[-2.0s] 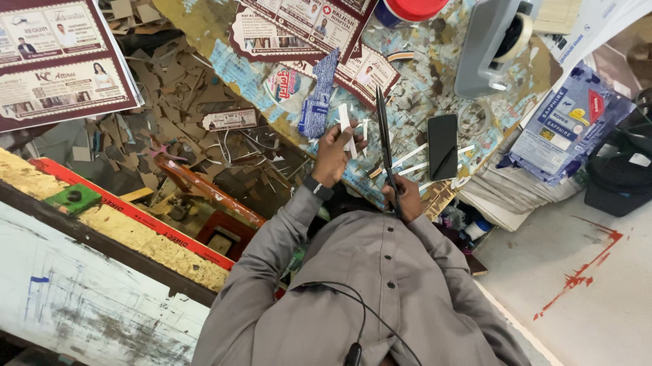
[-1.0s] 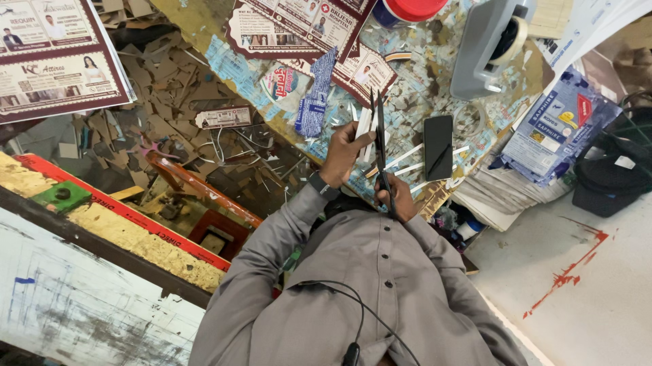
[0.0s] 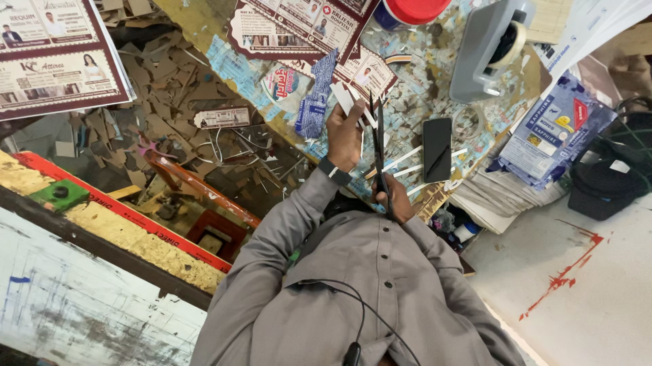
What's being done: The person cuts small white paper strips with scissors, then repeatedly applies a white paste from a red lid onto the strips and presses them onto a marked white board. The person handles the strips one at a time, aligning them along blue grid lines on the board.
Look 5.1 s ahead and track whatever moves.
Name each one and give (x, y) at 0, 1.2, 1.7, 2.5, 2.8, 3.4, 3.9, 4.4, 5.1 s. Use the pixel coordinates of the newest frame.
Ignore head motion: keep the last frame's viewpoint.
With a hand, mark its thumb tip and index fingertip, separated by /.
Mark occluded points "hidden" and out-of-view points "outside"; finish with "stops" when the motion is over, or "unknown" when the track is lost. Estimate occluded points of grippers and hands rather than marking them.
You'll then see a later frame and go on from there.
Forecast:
large black scissors: (379, 156) (381, 156) (378, 156) (376, 158) (378, 160) (377, 159) (377, 160) (381, 161) (410, 160)
bunch of white paper strips: (347, 103) (340, 115) (351, 124) (355, 127) (344, 112) (344, 108) (339, 114) (350, 128) (396, 146)
left hand: (360, 104)/(360, 98) (357, 120)/(355, 117) (360, 134)/(360, 127) (366, 141)/(362, 132) (357, 115)/(351, 112) (359, 112)/(355, 111) (354, 119)/(350, 116) (357, 136)/(360, 128) (407, 155)/(402, 151)
right hand: (381, 198)/(376, 188) (377, 185)/(383, 194) (378, 193)/(378, 190) (374, 189)/(379, 194) (380, 199)/(375, 192) (379, 198)/(377, 192) (376, 191)/(381, 194) (380, 195)/(379, 198) (428, 202)/(409, 194)

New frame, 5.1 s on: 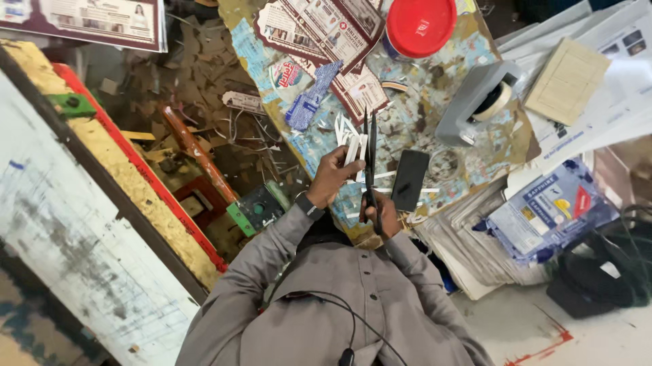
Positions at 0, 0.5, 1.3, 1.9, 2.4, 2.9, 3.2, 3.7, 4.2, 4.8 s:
bunch of white paper strips: (356, 150) (361, 154) (335, 122) (343, 125) (337, 123) (340, 136) (347, 144) (353, 146) (353, 146) (348, 122)
left hand: (362, 161)/(361, 158) (369, 168)/(368, 163) (344, 129)/(343, 128) (356, 135)/(355, 134) (349, 128)/(347, 128) (344, 141)/(348, 137) (351, 151)/(354, 149) (358, 159)/(360, 157) (359, 156)/(361, 152) (361, 129)/(360, 129)
right hand: (370, 211)/(363, 204) (372, 217)/(371, 211) (356, 216)/(354, 206) (355, 214)/(355, 205) (357, 203)/(359, 208) (358, 207)/(360, 207) (359, 209)/(359, 207) (358, 210)/(360, 207) (361, 203)/(364, 210) (359, 213)/(359, 207)

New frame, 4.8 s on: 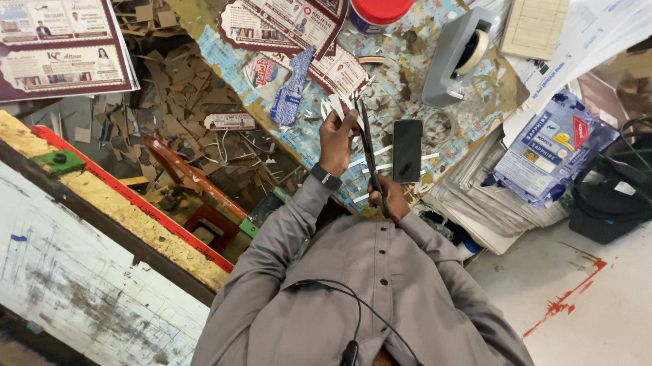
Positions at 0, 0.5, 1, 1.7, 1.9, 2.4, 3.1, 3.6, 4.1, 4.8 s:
bunch of white paper strips: (339, 109) (330, 113) (326, 123) (350, 131) (350, 130) (347, 129) (334, 110) (333, 108) (331, 119) (329, 111)
left hand: (353, 113)/(353, 113) (349, 116)/(349, 117) (330, 125)/(337, 121) (362, 143)/(360, 145) (361, 141)/(359, 142) (356, 136)/(356, 135) (348, 114)/(345, 115) (348, 114)/(345, 115) (324, 124)/(329, 115) (364, 144)/(361, 142)

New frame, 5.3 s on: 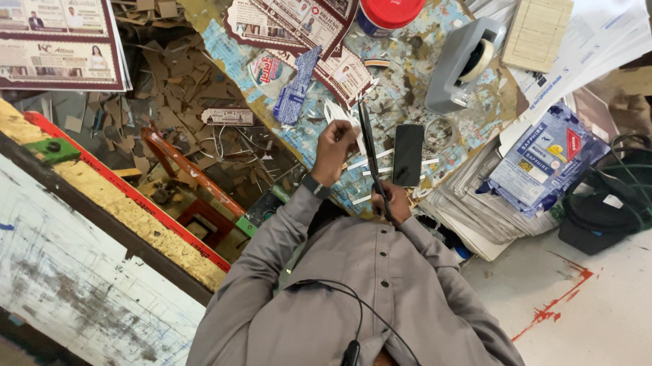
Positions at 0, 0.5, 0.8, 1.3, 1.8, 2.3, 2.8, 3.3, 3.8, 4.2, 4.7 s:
large black scissors: (372, 161) (370, 162) (369, 161) (405, 158) (444, 159) (465, 162) (471, 135) (471, 136) (466, 138) stops
bunch of white paper strips: (338, 114) (338, 114) (338, 114) (338, 114) (340, 126) (340, 119) (325, 112) (348, 103) (349, 105) (314, 110) (195, 163)
left hand: (355, 129)/(352, 129) (350, 114)/(346, 116) (350, 116)/(346, 118) (311, 118)/(311, 117) (331, 124)/(347, 115) (327, 121)/(327, 116) (323, 119)/(327, 119) (356, 114)/(337, 102) (350, 113)/(339, 102) (322, 126)/(324, 117) (215, 171)/(218, 167)
right hand: (372, 195)/(373, 196) (372, 200)/(371, 195) (370, 198)/(371, 196) (397, 192)/(397, 199) (433, 189)/(428, 193) (455, 176)/(445, 183) (444, 160)/(464, 149) (437, 163)/(455, 153) (433, 169)/(446, 157) (443, 162)/(450, 156) (423, 19)/(423, 13)

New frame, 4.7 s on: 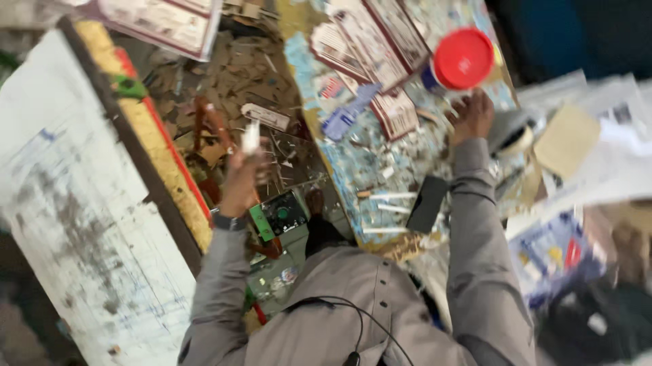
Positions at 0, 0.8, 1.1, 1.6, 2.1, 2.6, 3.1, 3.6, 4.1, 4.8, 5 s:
red plastic lid: (464, 58) (370, 182) (348, 194) (320, 145) (341, 129) (345, 126) (345, 126) (347, 128) (345, 126) (124, 175) (74, 262)
blue and white paste tub: (442, 75) (387, 197) (381, 181) (385, 175) (371, 175) (366, 172) (373, 174) (385, 174) (401, 173) (450, 148) (450, 148)
bunch of white paper strips: (251, 137) (152, 240) stops
left hand: (261, 151)/(263, 149) (274, 200)/(261, 170) (379, 209)/(367, 159) (309, 133)/(328, 114) (332, 135)/(334, 125) (361, 187)/(369, 173) (370, 186)/(376, 177) (340, 158)/(343, 126) (325, 146)/(326, 140) (160, 200)/(145, 210) (111, 273)/(93, 285)
right hand: (479, 92)/(479, 88) (399, 179)/(413, 170) (372, 196)/(386, 171) (376, 193)/(410, 160) (362, 190)/(394, 160) (360, 190)/(392, 167) (361, 191)/(397, 168) (383, 185)/(402, 165) (380, 192)/(419, 174) (395, 202)/(406, 188) (345, 206)/(348, 194)

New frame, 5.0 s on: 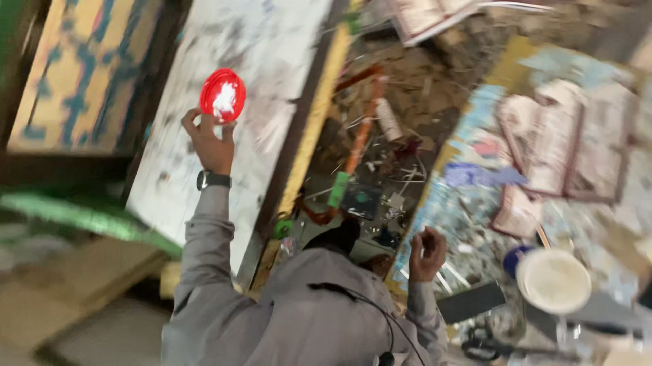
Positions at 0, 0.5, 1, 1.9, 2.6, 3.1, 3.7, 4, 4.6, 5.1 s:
red plastic lid: (223, 97) (201, 156) (205, 155) (198, 157) stops
single white paper strip: hidden hidden hidden (280, 130) (234, 168) (218, 167) (230, 170) (235, 151) (241, 139) (225, 151)
left hand: (232, 125)/(218, 122) (204, 179)/(190, 171) (203, 178)/(184, 169) (214, 172)/(190, 165) (214, 172)/(202, 154) (219, 161)/(204, 147) (234, 159)/(224, 149) (228, 167)/(211, 157) (235, 150)/(217, 149) (226, 148)/(213, 137)
right hand: (416, 238)/(426, 232) (282, 120)/(271, 106) (269, 110)/(271, 107) (286, 121)/(284, 121) (243, 145)/(235, 143) (243, 148)/(238, 145) (243, 143)/(245, 133) (250, 136)/(253, 124) (246, 139)/(239, 146) (240, 147)/(230, 135)

